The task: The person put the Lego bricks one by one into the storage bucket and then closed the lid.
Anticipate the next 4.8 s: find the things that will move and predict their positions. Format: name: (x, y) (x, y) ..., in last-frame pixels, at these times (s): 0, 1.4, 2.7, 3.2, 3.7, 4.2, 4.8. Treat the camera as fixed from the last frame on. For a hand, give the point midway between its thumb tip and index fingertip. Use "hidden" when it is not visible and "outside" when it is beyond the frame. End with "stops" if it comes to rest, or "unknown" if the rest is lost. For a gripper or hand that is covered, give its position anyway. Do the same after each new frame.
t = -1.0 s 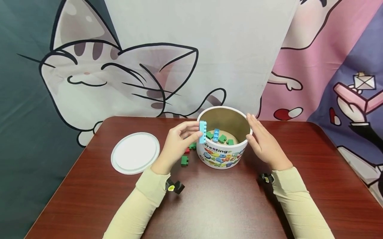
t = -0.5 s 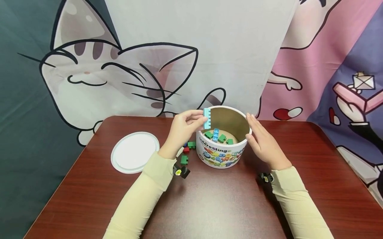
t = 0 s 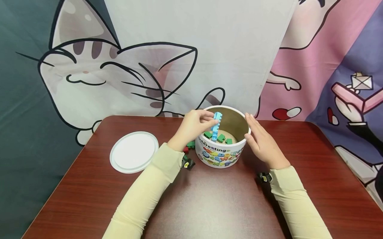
long light blue brick: (217, 121) (218, 141) stops
white brick: hidden (177, 151) (178, 150) (179, 149) (179, 146) (182, 140) (188, 130)
left hand: (216, 119) (185, 127) (179, 149) (178, 149) (176, 148) (181, 141) (188, 130)

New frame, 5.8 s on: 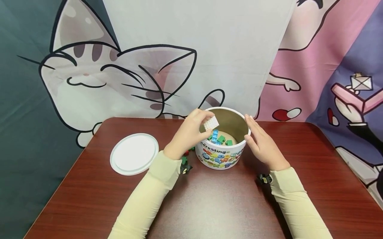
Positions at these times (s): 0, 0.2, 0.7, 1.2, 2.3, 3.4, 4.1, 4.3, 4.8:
dark blue brick: (185, 143) (185, 143) (185, 143) (185, 143) (185, 143) (186, 135) (190, 126) (191, 126) (197, 124)
left hand: (211, 123) (215, 124) (201, 120) (186, 129) (183, 142) (184, 136) (188, 128) (190, 128) (196, 125)

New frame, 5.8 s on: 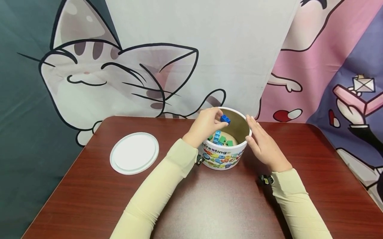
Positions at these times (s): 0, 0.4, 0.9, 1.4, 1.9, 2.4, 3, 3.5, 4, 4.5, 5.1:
dark blue brick: (225, 119) (219, 130) stops
green brick: (184, 160) (184, 160) (184, 160) (184, 160) (184, 160) (184, 160) (184, 160) (184, 157) (189, 145) (192, 135) (199, 124)
left hand: (225, 120) (222, 116) (198, 117) (187, 137) (181, 156) (180, 162) (181, 162) (181, 158) (186, 147) (190, 137) (197, 126)

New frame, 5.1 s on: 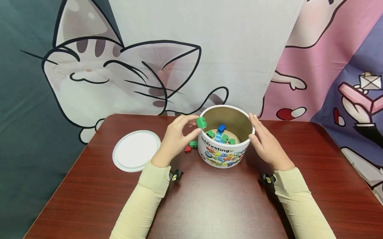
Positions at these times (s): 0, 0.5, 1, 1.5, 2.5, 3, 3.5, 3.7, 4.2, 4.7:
green brick: (202, 122) (208, 122) (217, 121) (225, 130) hidden hidden hidden hidden hidden hidden
left hand: (200, 125) (206, 124) (215, 122) (224, 124) (196, 120) (188, 136) (186, 149) stops

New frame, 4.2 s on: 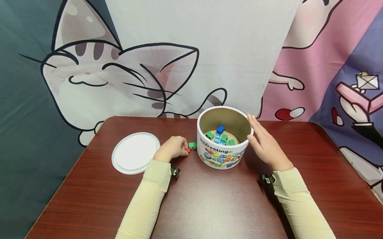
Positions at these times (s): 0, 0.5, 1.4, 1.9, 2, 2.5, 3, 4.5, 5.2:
small red brick: (188, 150) (187, 149) (189, 138) (190, 130) (191, 129) (196, 124) (204, 124) hidden hidden
left hand: (186, 153) (186, 151) (187, 138) (189, 131) (190, 130) (195, 126) (202, 125) (222, 119) (190, 119)

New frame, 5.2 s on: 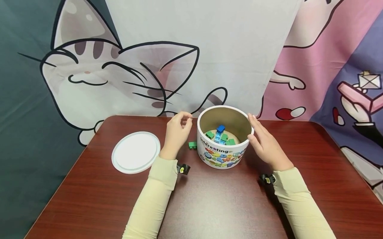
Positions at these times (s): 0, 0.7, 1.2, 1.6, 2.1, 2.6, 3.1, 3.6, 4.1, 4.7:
green brick: (192, 145) (192, 145) (193, 144) (193, 144) (193, 144) (191, 141) (189, 134) (190, 129) (191, 122) (196, 119)
left hand: (190, 118) (192, 136) (193, 144) (194, 145) (193, 146) (192, 142) (191, 134) (192, 128) (192, 121) (198, 119)

